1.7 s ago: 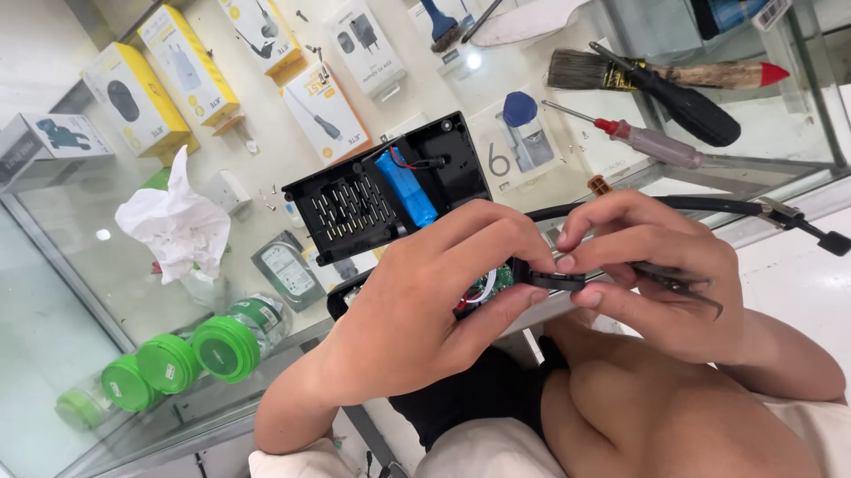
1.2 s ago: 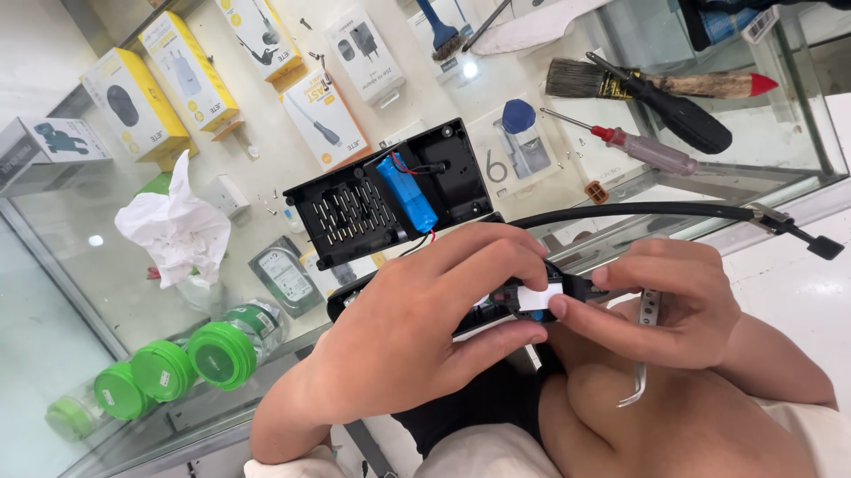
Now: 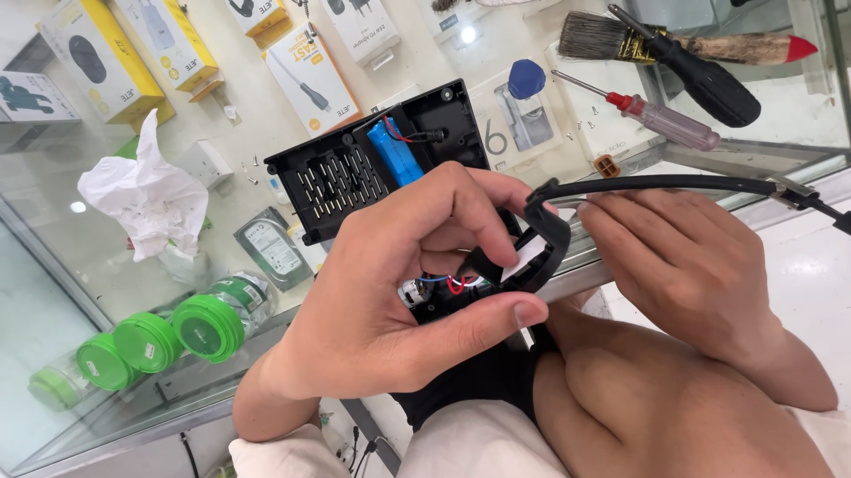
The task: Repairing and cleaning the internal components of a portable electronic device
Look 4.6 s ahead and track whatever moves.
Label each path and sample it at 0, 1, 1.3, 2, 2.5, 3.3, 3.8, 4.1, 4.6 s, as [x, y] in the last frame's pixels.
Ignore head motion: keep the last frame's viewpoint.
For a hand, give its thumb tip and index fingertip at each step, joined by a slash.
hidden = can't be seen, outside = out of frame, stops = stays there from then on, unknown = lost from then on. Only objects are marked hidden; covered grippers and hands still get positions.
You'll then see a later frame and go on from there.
round black display cover with blue buttons: [527, 255] [596, 282] [587, 268] [578, 276] [576, 275] [521, 298] [511, 305] [507, 303] [501, 305]
round green circuit board: [494, 286] [494, 286] [494, 286] [506, 275] [508, 290] [440, 311] [454, 319] stops
curved metal tweezers: [633, 216] [616, 208] stops
left hand: [533, 307]/[502, 267] [636, 387]/[607, 314] [511, 354]/[504, 334] [478, 270]/[488, 257] [501, 302]/[507, 266] [443, 327]/[451, 289] [461, 326]/[462, 295] stops
right hand: [608, 218]/[589, 213] [582, 308]/[620, 244] [599, 300]/[625, 236] [591, 299]/[602, 245] [587, 298]/[593, 241] [532, 320]/[524, 269] [530, 326]/[513, 277] [525, 324]/[511, 274] [520, 326]/[506, 277]

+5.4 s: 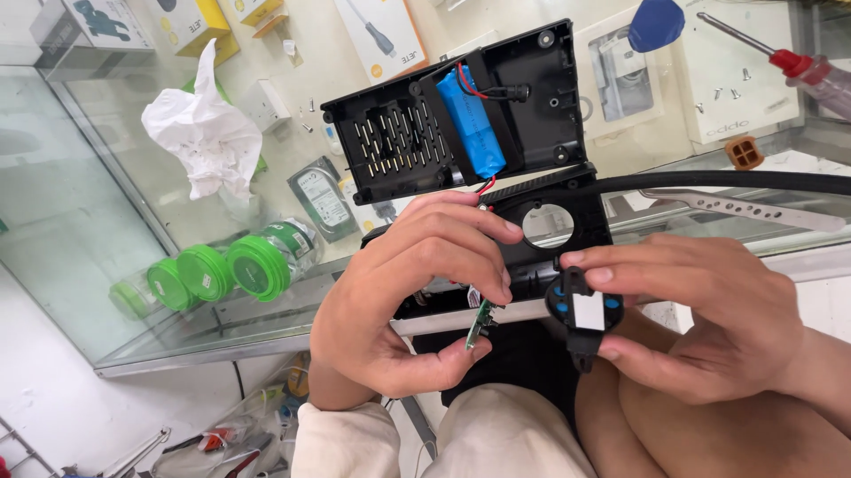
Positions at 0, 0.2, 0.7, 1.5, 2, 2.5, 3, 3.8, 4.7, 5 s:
round black display cover with blue buttons: [585, 309] [596, 303] [592, 311] [594, 321] [599, 316] [662, 282] [679, 248] [660, 243] [647, 232] [647, 232]
round green circuit board: [479, 323] [475, 320] [474, 319] [469, 342] [473, 351] [471, 346] [466, 325] [467, 292] [533, 351] [532, 354]
left hand: [484, 331]/[498, 299] [481, 333]/[498, 297] [480, 332]/[492, 296] [475, 342]/[489, 326] [475, 344]/[495, 333] [476, 339]/[491, 327] [482, 355]/[474, 303] [486, 331]/[479, 264] [528, 331]/[535, 326] [523, 327]/[534, 331]
right hand: [595, 340]/[596, 281] [607, 333]/[613, 274] [608, 346]/[605, 277] [610, 357]/[605, 284] [616, 349]/[607, 281] [668, 319]/[690, 253] [678, 284]/[684, 247] [679, 338]/[667, 278] [560, 357]/[563, 346] [557, 349]/[563, 353]

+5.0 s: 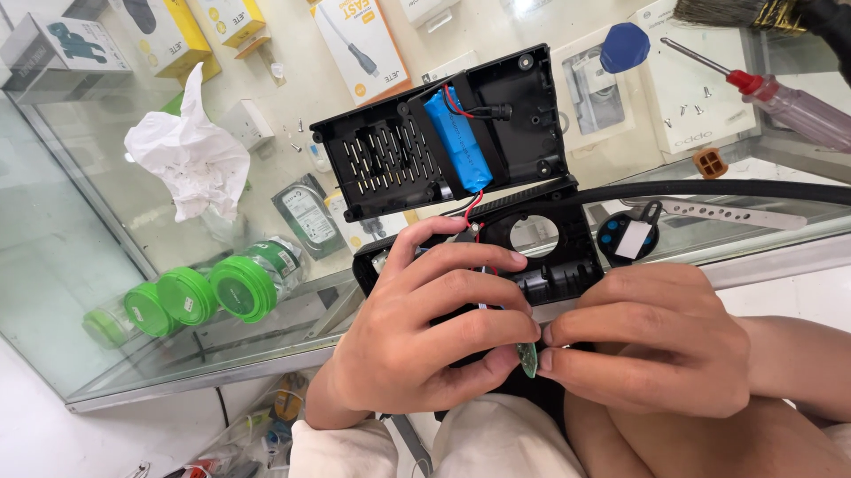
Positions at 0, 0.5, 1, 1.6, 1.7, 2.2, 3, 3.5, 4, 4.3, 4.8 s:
round green circuit board: [528, 356] [528, 357] [527, 361] [528, 359] [528, 358] [529, 359] [489, 334] [500, 345] [514, 354] stops
left hand: [518, 331]/[529, 334] [515, 333]/[527, 335] [515, 336]/[528, 336] [519, 330]/[528, 341] [518, 331]/[528, 343] [512, 334]/[528, 336] [490, 335]/[493, 303] [488, 322]/[513, 319] [494, 320]/[525, 333] stops
right hand: [551, 350]/[557, 353] [546, 341]/[559, 360] [535, 354]/[564, 356] [539, 350]/[559, 359] [538, 355]/[557, 356] [547, 371]/[564, 349] [709, 339]/[694, 311] [637, 342]/[637, 310] [539, 354]/[542, 348] [551, 356]/[540, 349] [527, 343]/[546, 358]

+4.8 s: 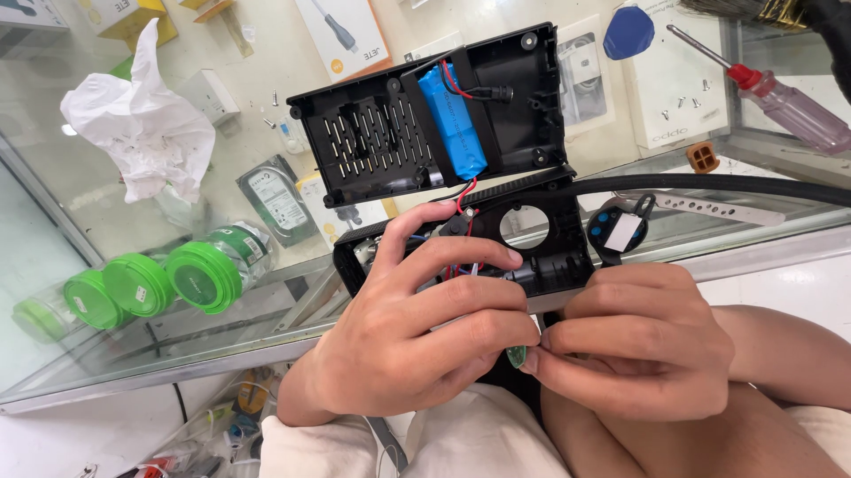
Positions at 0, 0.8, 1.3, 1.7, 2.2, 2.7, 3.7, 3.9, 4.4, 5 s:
round green circuit board: [516, 355] [532, 347] [522, 345] [524, 345] stops
curved metal tweezers: [705, 208] [705, 208] [705, 221] [780, 252] [582, 347] [580, 349] [580, 355] [590, 350] [578, 350] [578, 351]
left hand: [493, 310]/[528, 331] [509, 317]/[544, 328] [498, 315]/[537, 321] [503, 316]/[536, 324] [509, 312]/[540, 325] [503, 310]/[538, 327] [509, 314]/[532, 327] [507, 313]/[530, 328] [513, 313]/[532, 327] [520, 312]/[531, 325]
right hand: [521, 338]/[541, 354] [647, 248]/[668, 248] [713, 224]/[722, 208] [778, 273]/[784, 222] [609, 349]/[589, 324] [625, 346]/[591, 325] [618, 345]/[595, 328] [608, 341]/[603, 325] [613, 343]/[586, 326] [615, 347]/[590, 328]

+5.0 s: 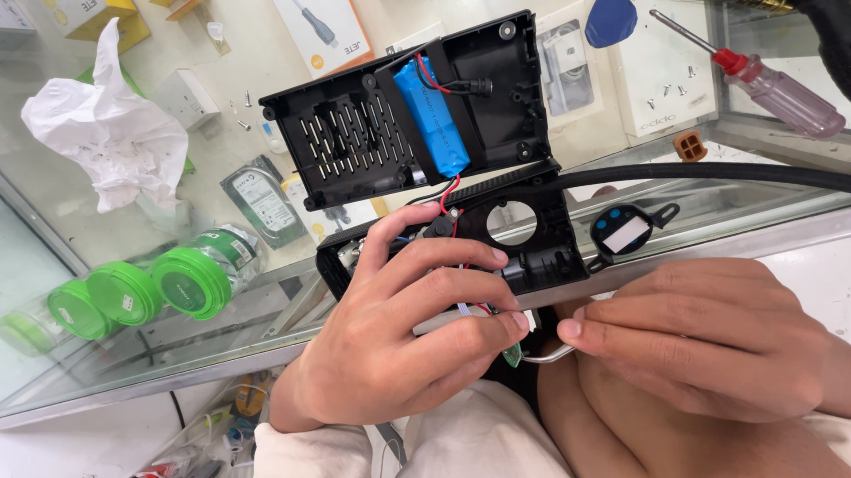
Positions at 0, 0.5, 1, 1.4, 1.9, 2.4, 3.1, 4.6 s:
round green circuit board: [512, 353] [511, 354] [510, 353] [509, 349] [515, 348] [519, 348] [518, 349] [467, 357]
curved metal tweezers: [564, 351] [568, 364] [562, 351] [563, 348] [615, 377] [605, 384] [598, 375] [588, 365]
left hand: [503, 314]/[514, 327] [499, 318]/[512, 329] [502, 316]/[512, 328] [492, 311]/[513, 325] [503, 321]/[516, 323] [518, 346]/[519, 327] [514, 347]/[521, 325] [465, 338]/[484, 336]
right hand: [602, 345]/[576, 327] [609, 361]/[579, 333] [599, 345]/[574, 325] [603, 348]/[576, 323] [558, 355]/[557, 337] [533, 330]/[548, 342] [536, 332]/[550, 340] [533, 354]/[517, 332]

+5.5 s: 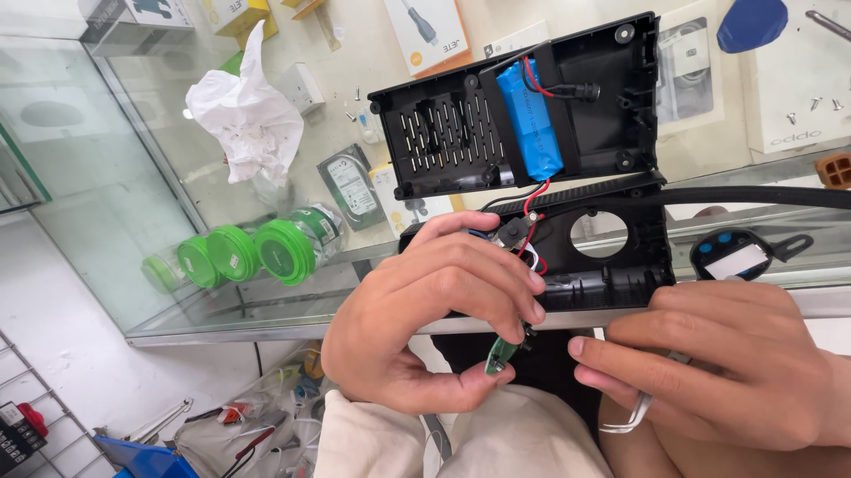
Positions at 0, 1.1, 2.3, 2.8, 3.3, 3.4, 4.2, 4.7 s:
round green circuit board: [501, 353] [505, 359] hidden hidden hidden hidden hidden [593, 295]
curved metal tweezers: [645, 401] [609, 391] [729, 369] [722, 365] [716, 357] [717, 361] [753, 367] [761, 366]
left hand: [517, 361]/[510, 340] [504, 363]/[505, 335] [580, 276]/[594, 289] [595, 292]/[612, 290] [610, 289]/[628, 291] [609, 287]/[630, 291] [599, 289]/[620, 294] [593, 286]/[614, 300]
right hand: [585, 372]/[583, 344] [583, 369]/[571, 337] [689, 351]/[707, 327] [677, 344]/[687, 315] [664, 328]/[669, 312] [664, 332]/[670, 315] [674, 334]/[691, 317] [694, 341]/[702, 318]

